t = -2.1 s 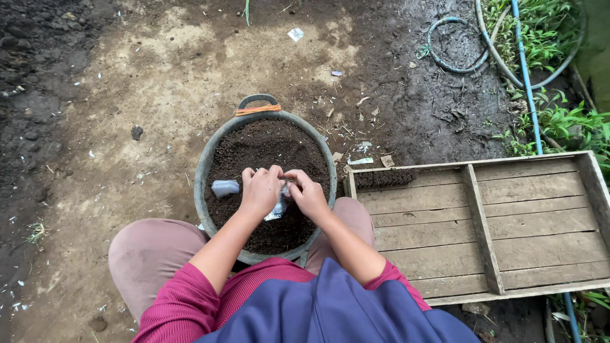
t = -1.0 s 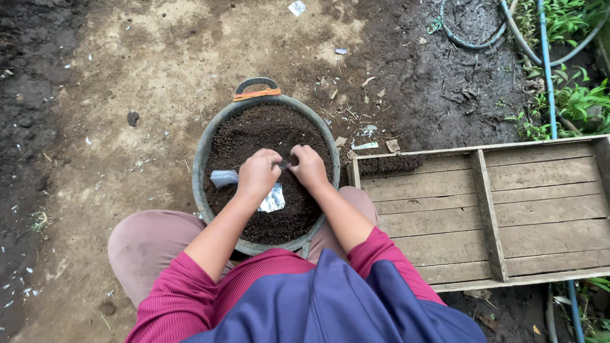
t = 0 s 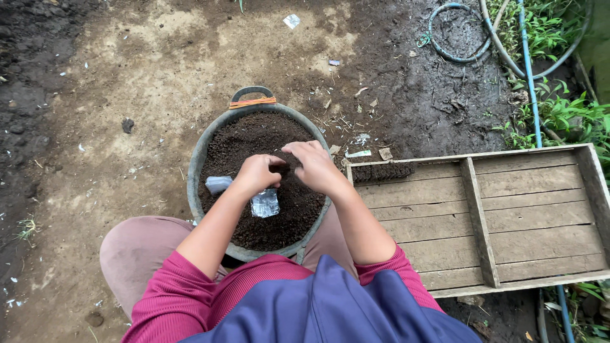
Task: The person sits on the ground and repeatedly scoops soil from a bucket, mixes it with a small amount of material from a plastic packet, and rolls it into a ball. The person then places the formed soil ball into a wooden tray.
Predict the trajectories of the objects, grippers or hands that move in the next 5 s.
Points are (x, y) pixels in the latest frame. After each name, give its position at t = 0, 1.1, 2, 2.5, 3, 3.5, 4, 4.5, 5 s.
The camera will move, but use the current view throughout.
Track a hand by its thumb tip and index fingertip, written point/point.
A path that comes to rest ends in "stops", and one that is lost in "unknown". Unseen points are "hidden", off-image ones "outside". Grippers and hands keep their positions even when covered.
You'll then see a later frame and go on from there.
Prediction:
small clear plastic seedling bag: (279, 169) (432, 168) (415, 166) stops
small clear plastic seedling bag: hidden hidden (271, 195) (273, 180) (276, 186) (273, 180) (265, 160) (282, 164) (279, 163)
left hand: (277, 177)/(283, 168) (407, 181)/(411, 164) (264, 196)/(262, 192) (270, 183)/(266, 170) (273, 184)/(271, 174) (274, 170)/(270, 176) (256, 161)/(262, 157) (280, 170)/(281, 167) (281, 173)/(283, 167)
right hand: (293, 172)/(282, 151) (429, 171)/(432, 168) (311, 172)/(307, 162) (278, 181)/(279, 182) (276, 181)/(278, 180) (280, 187)/(283, 181) (268, 165)/(270, 155) (285, 124)/(286, 132) (276, 146)/(270, 147)

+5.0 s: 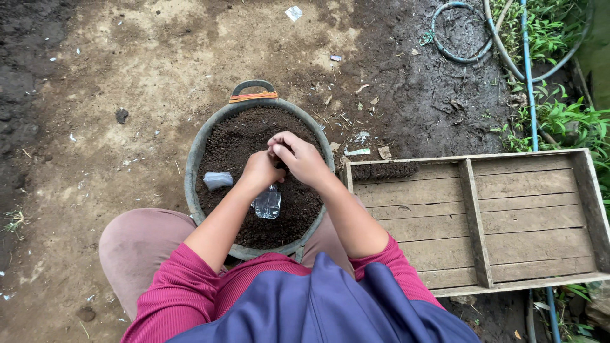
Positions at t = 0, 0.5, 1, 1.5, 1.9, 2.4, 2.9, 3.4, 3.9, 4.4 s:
small clear plastic seedling bag: (279, 165) (299, 167) (442, 167) (418, 170) stops
left hand: (280, 174)/(282, 167) (292, 173)/(293, 162) (412, 190)/(414, 173) (316, 158)/(324, 156) (269, 183)/(267, 181) (272, 187)/(264, 185) (273, 183)/(274, 170) (274, 178)/(273, 177) (274, 178)/(272, 176) (276, 167)/(272, 171)
right hand: (277, 147)/(271, 148) (303, 172)/(298, 157) (435, 170)/(440, 167) (421, 163)/(425, 161) (355, 149)/(356, 137) (276, 177)/(279, 182) (278, 180)/(280, 180) (277, 177)/(282, 178) (281, 178)/(280, 176) (280, 173)/(279, 167)

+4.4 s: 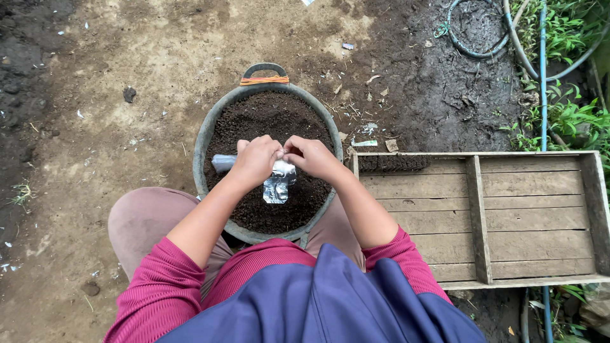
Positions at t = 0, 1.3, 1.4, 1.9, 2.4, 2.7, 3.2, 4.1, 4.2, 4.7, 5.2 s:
small clear plastic seedling bag: (283, 167) (283, 148) (288, 154) (293, 157) (292, 152) (300, 149) (448, 163) (432, 159) stops
left hand: (281, 154)/(278, 157) (274, 150)/(282, 146) (282, 155)/(288, 150) (294, 162)/(291, 159) (289, 158)/(294, 149) (287, 158)/(290, 143) (410, 180)/(416, 163) (292, 154)/(285, 149) (287, 161)/(280, 151) (278, 158)/(276, 155) (280, 166)/(276, 167)
right hand: (285, 159)/(285, 153) (292, 154)/(298, 147) (298, 150)/(302, 145) (308, 110)/(300, 126) (298, 160)/(292, 133) (305, 156)/(300, 142) (443, 164)/(447, 158) (415, 138)/(422, 133) (382, 132)/(381, 124) (281, 159)/(283, 159) (292, 173)/(291, 170)

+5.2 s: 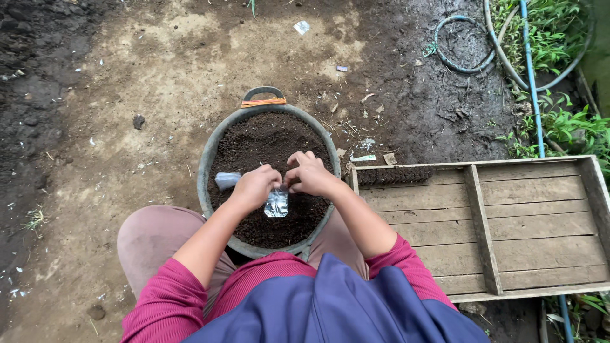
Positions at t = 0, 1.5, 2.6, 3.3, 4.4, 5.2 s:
small clear plastic seedling bag: (282, 186) (285, 170) (409, 167) (436, 174) stops
left hand: (279, 184)/(275, 186) (286, 182)/(283, 174) (378, 183)/(379, 169) (360, 172)/(366, 165) (273, 185)/(272, 184) (267, 182)/(269, 184)
right hand: (290, 191)/(290, 187) (290, 128)/(285, 149) (401, 171)/(407, 162) (440, 170)/(438, 171) (275, 185)/(278, 183) (286, 189)/(280, 186)

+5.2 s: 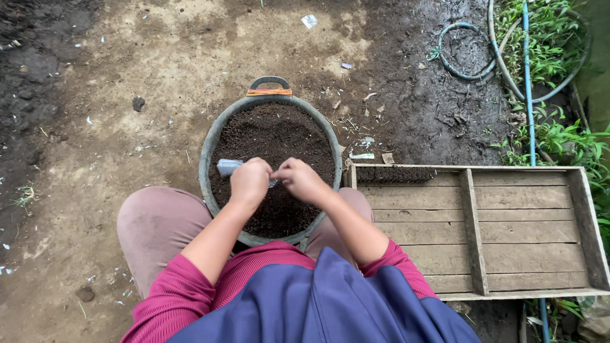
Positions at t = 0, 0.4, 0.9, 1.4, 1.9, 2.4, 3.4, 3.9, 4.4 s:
small clear plastic seedling bag: (274, 178) (284, 171) (289, 171) (287, 174) (348, 158) (465, 175) (440, 173) stops
left hand: (267, 173)/(270, 175) (277, 174)/(282, 169) (287, 181)/(283, 178) (280, 178)/(285, 168) (288, 179)/(280, 175) (436, 197)/(451, 185) (284, 161)/(283, 157) (286, 157)/(284, 154) (275, 168)/(274, 171)
right hand: (286, 180)/(281, 177) (290, 172)/(294, 164) (299, 129)/(292, 146) (290, 186)/(286, 160) (339, 167)/(341, 152) (453, 177)/(459, 172) (342, 151)/(340, 138) (290, 159)/(290, 157) (281, 175)/(285, 177)

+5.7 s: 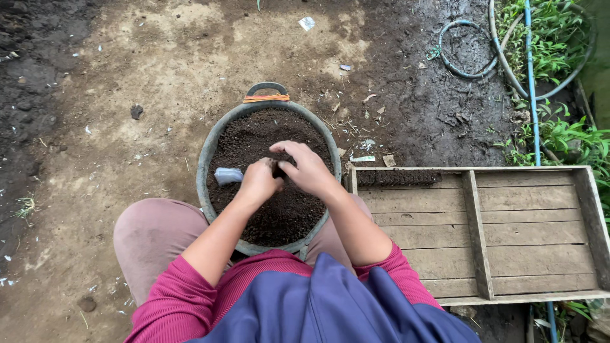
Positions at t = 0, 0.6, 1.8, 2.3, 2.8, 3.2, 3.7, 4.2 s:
small clear plastic seedling bag: (278, 169) (357, 177) (435, 178) stops
small clear plastic seedling bag: hidden hidden hidden (228, 176) (241, 174) (264, 198) stops
left hand: (280, 183)/(278, 172) (347, 185)/(346, 180) (347, 204)/(343, 205) (224, 178)/(220, 170) (236, 170)/(235, 167) (259, 184)/(260, 186) (261, 187)/(262, 178) (265, 189)/(263, 190)
right hand: (280, 164)/(273, 151) (358, 182)/(358, 171) (409, 163)/(413, 160) (272, 217)/(258, 192) (269, 166)/(264, 157) (263, 179)/(264, 182) (266, 186)/(266, 182) (278, 195)/(278, 191)

